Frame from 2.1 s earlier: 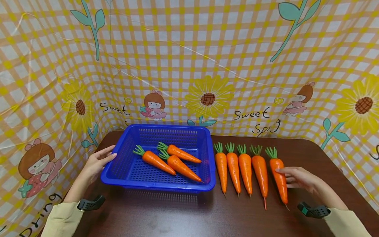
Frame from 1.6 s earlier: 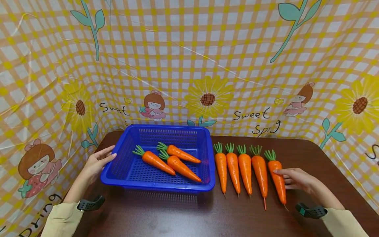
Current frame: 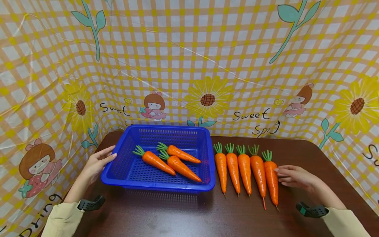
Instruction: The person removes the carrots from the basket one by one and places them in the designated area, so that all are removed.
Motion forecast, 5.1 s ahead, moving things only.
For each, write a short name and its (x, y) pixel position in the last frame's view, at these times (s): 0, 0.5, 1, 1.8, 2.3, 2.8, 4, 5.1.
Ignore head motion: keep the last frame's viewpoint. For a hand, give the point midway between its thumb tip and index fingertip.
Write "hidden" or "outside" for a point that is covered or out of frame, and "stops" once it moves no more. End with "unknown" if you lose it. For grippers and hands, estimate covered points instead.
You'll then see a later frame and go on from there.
right hand: (286, 168) (287, 163) (280, 156) (253, 151) (233, 149) (217, 140) (180, 139) (167, 148)

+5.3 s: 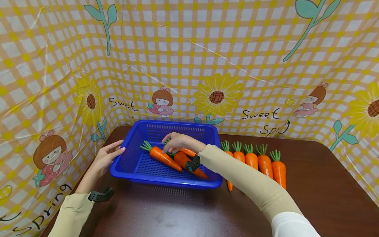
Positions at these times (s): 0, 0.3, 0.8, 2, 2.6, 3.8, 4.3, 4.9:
orange carrot with green top: (164, 158) (164, 158) (164, 158) (157, 161) (157, 161) (163, 162) (168, 155) (175, 146)
right hand: (173, 147) (173, 149) (171, 151) (167, 155) (166, 157) (169, 157) (174, 149) (182, 140)

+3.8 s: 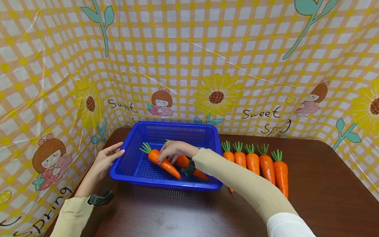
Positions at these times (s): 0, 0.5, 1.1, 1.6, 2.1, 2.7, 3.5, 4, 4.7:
orange carrot with green top: (163, 163) (168, 156) (175, 147) (184, 146) (195, 144) (211, 139) (232, 145) (245, 148) (259, 154)
right hand: (170, 158) (174, 150) (182, 141) (191, 138) (203, 135) (219, 130) (239, 136) (253, 138) (267, 144)

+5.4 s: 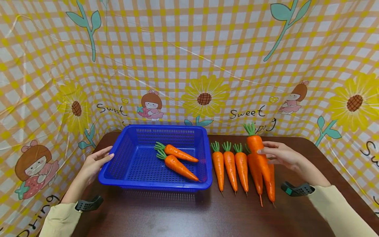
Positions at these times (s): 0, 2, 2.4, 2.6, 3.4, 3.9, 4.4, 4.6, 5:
orange carrot with green top: (259, 156) (285, 172) (285, 174) (285, 176) (284, 177) stops
right hand: (268, 146) (295, 163) (295, 166) (294, 167) stops

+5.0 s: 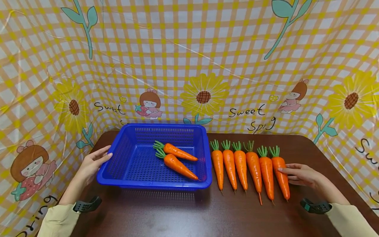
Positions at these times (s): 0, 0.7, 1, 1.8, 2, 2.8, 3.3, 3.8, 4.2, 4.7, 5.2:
right hand: (291, 166) (292, 156) (290, 151) (270, 148) (263, 148) (238, 147) (222, 144) (203, 142) (194, 141) (185, 142) (183, 150)

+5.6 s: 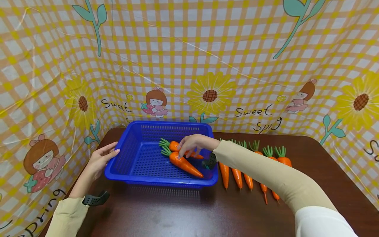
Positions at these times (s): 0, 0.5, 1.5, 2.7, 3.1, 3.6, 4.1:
orange carrot with green top: (185, 165) (184, 165) hidden hidden (185, 151) (189, 138) (201, 133)

